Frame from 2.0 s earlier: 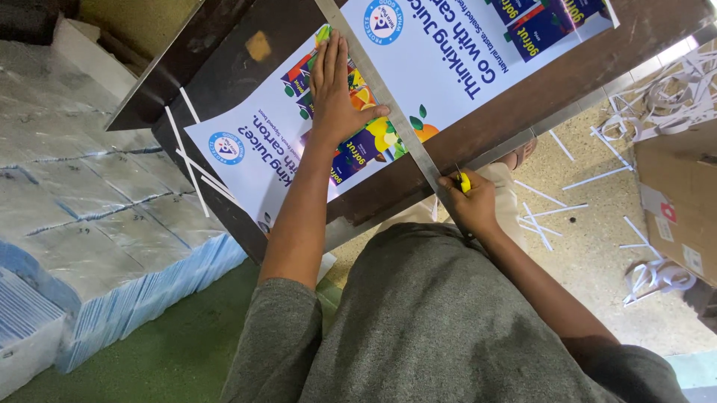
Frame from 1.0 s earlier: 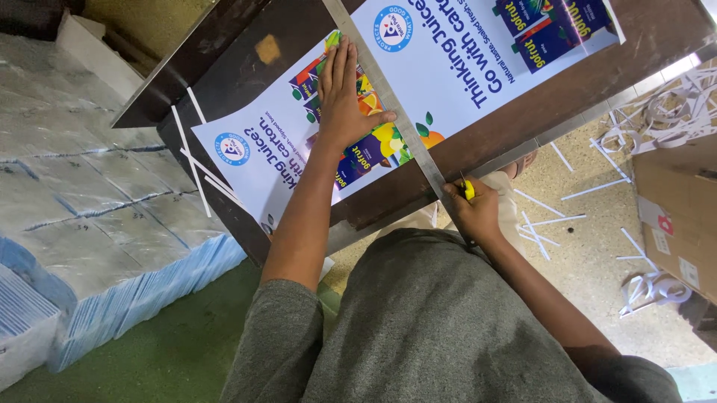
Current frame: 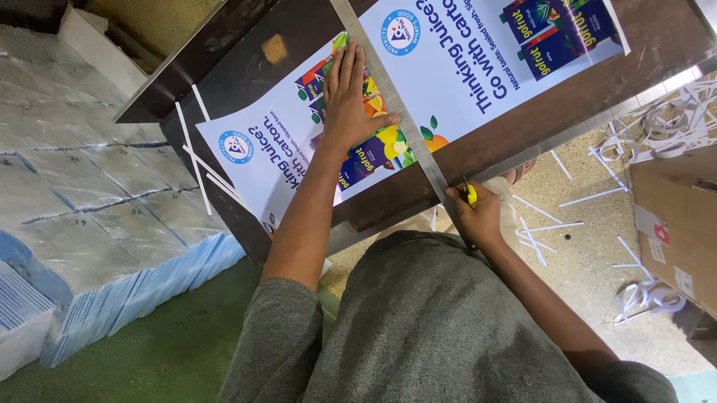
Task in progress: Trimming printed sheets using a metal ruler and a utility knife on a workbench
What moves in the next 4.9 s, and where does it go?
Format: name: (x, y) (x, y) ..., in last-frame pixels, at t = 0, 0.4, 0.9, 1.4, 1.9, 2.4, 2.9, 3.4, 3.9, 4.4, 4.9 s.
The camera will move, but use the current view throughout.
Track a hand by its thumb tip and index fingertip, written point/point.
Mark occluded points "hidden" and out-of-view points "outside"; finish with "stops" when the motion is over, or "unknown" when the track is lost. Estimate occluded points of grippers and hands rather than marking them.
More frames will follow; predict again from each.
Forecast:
yellow utility knife: (470, 194) (470, 193) (471, 191) (407, 39) (387, 20) (383, 20) (397, 63) (440, 148) (486, 173) (527, 83) (475, 190)
steel ruler: (403, 123) (403, 123) (405, 122) (404, 108) (409, 97) (413, 99) (405, 98) (406, 105) (403, 109) (396, 115) (401, 109)
printed juice poster: (398, 112) (397, 112) (399, 110) (397, 92) (400, 83) (402, 85) (396, 84) (394, 90) (308, 139) (303, 142) (311, 133)
printed juice poster: hidden hidden hidden hidden hidden hidden hidden hidden (492, 25) (500, 8) outside
left hand: (404, 116)/(359, 47) (403, 115)/(359, 48) (404, 116)/(358, 47) (402, 118)/(363, 40) (415, 114)/(369, 36) (416, 114)/(370, 35) (412, 116)/(365, 36) (410, 115)/(364, 36) (407, 118)/(363, 38) (397, 104)/(368, 51) (400, 103)/(353, 47)
right hand: (450, 191)/(454, 196) (450, 192)/(455, 198) (450, 191)/(456, 196) (421, 62)/(415, 57) (396, 32)/(386, 3) (396, 32)/(386, 6) (409, 80)/(401, 51) (444, 161)/(439, 135) (474, 185)/(486, 161) (510, 93)/(547, 77) (467, 191)/(479, 194)

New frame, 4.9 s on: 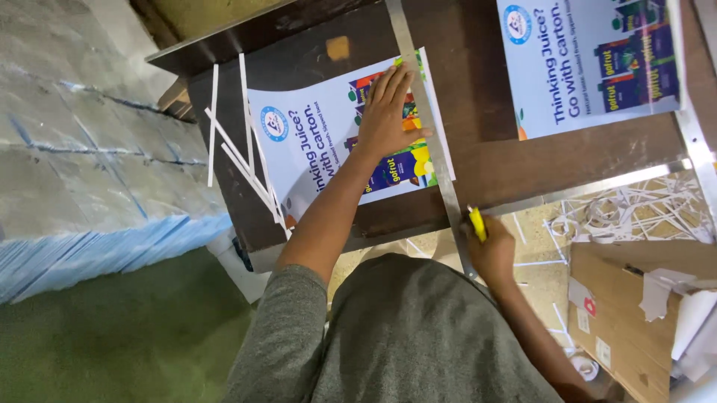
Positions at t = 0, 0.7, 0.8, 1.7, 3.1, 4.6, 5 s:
yellow utility knife: (477, 224) (471, 221) (471, 222) (468, 223) (477, 211) (440, 93) (455, 158)
left hand: (434, 131)/(410, 72) (430, 135)/(411, 68) (431, 135)/(411, 68) (429, 136)/(410, 68) (429, 139)/(409, 65) (437, 147)/(413, 60) (437, 146)/(413, 60)
right hand: (471, 223)/(480, 228) (455, 225)/(456, 220) (455, 226)/(456, 221) (451, 225)/(452, 222) (465, 213)/(478, 219) (446, 105)/(437, 81) (461, 171)/(454, 144)

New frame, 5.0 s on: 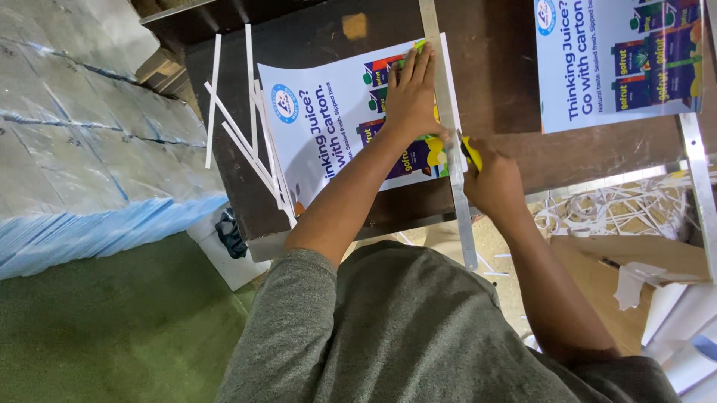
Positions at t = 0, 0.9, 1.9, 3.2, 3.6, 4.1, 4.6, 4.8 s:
yellow utility knife: (472, 154) (489, 218) (663, 269) outside outside outside outside (670, 390)
steel ruler: (449, 129) (443, 128) outside (690, 55) outside stops
printed juice poster: (358, 123) (356, 132) (539, 42) (532, 62) outside outside outside outside
printed juice poster: (620, 56) (620, 56) (620, 56) (539, 31) outside outside outside outside
left hand: (449, 141)/(433, 52) (338, 134)/(293, 125) (445, 88)/(431, 84) (466, 94)/(447, 78) (684, 119)/(672, 110) outside outside/(712, 379) (650, 312)/(654, 305)
right hand: (477, 168)/(471, 141) (479, 228)/(492, 214) (651, 254)/(698, 246) outside outside (651, 399)/(653, 402) outside (668, 387)/(664, 383)

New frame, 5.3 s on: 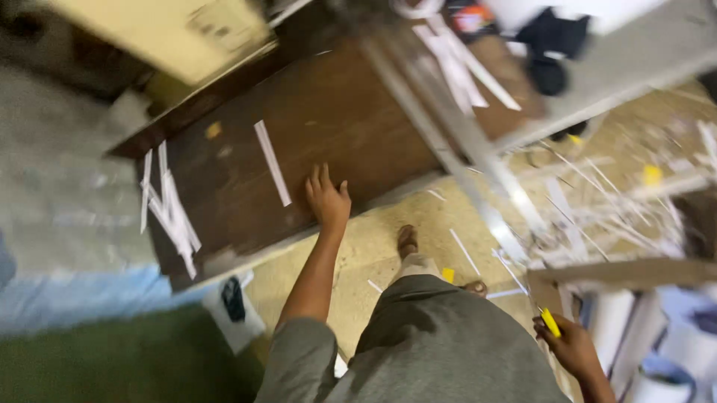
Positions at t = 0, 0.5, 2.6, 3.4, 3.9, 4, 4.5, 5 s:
yellow utility knife: (549, 322) (495, 261) outside (342, 201) (371, 162) (384, 154) (397, 145) (378, 173)
long curled double juice poster: hidden hidden outside (329, 149) (301, 170) (301, 173) (284, 181) (285, 181)
white paper strip: (272, 163) (177, 185) hidden hidden hidden hidden hidden hidden
left hand: (344, 181)/(324, 164) (228, 205)/(203, 197) (329, 219)/(322, 229) (254, 199)/(253, 204) (214, 246)/(211, 251) (214, 246)/(207, 253) (197, 255)/(178, 268) (351, 207)/(343, 176)
right hand: (539, 327)/(535, 324) (488, 274)/(487, 255) outside (353, 198)/(335, 184) (354, 169)/(374, 148) (371, 159)/(390, 149) (382, 155)/(398, 119) (366, 189)/(367, 171)

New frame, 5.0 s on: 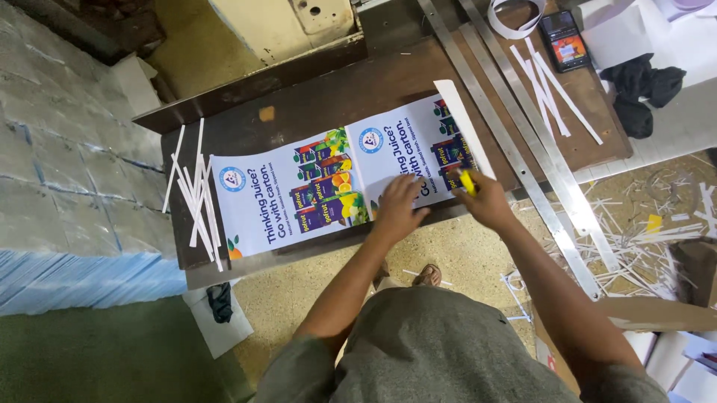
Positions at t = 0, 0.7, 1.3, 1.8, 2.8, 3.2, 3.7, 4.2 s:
yellow utility knife: (467, 182) (584, 217) (583, 211) (592, 227) (552, 240) (545, 234) (550, 261) (569, 306)
long metal bar with holes: (506, 146) (506, 146) (506, 146) (506, 146) (506, 148) (502, 152) stops
long curled double juice poster: (353, 176) (354, 175) (339, 182) (361, 171) (314, 177) (322, 182) (323, 174) (332, 177)
left hand: (426, 213)/(424, 180) (439, 207)/(428, 188) (399, 196)/(399, 178) (439, 175)/(433, 157) (388, 176)/(373, 145) (436, 185)/(395, 146) (436, 157)/(419, 102) (489, 176)/(478, 140)
right hand: (451, 197)/(454, 178) (567, 216)/(593, 228) (571, 224)/(590, 219) (586, 238)/(596, 214) (544, 246)/(553, 225) (542, 246)/(547, 223) (534, 271)/(551, 245) (560, 311)/(566, 283)

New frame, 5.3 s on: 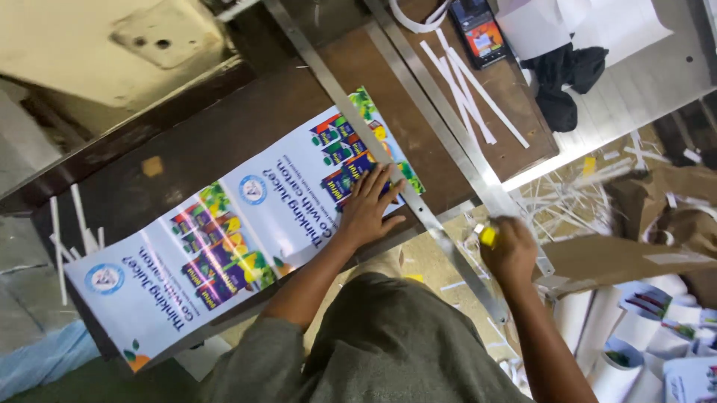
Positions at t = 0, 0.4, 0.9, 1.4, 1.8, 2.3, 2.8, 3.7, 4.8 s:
yellow utility knife: (487, 235) (493, 203) (482, 198) (481, 201) (498, 236) (415, 297) (308, 296) (304, 279) (306, 284)
steel ruler: (440, 134) (431, 109) (430, 96) (432, 96) (436, 138) (323, 227) (235, 231) (237, 238) (241, 242)
long curled double juice poster: (247, 229) (255, 191) (255, 180) (253, 191) (240, 223) (246, 231) (237, 232) (246, 227) (249, 226)
left hand: (407, 216)/(405, 180) (405, 200)/(405, 161) (405, 195)/(403, 161) (403, 200)/(402, 164) (321, 217)/(299, 183) (245, 243)/(214, 217) (245, 243)/(214, 206) (250, 231)/(217, 196) (260, 239)/(219, 197)
right hand: (483, 232)/(489, 223) (492, 206)/(498, 189) (489, 196)/(487, 183) (484, 195)/(487, 188) (483, 240)/(499, 212) (407, 296)/(405, 276) (302, 297)/(309, 284) (285, 282)/(302, 296) (289, 287)/(292, 288)

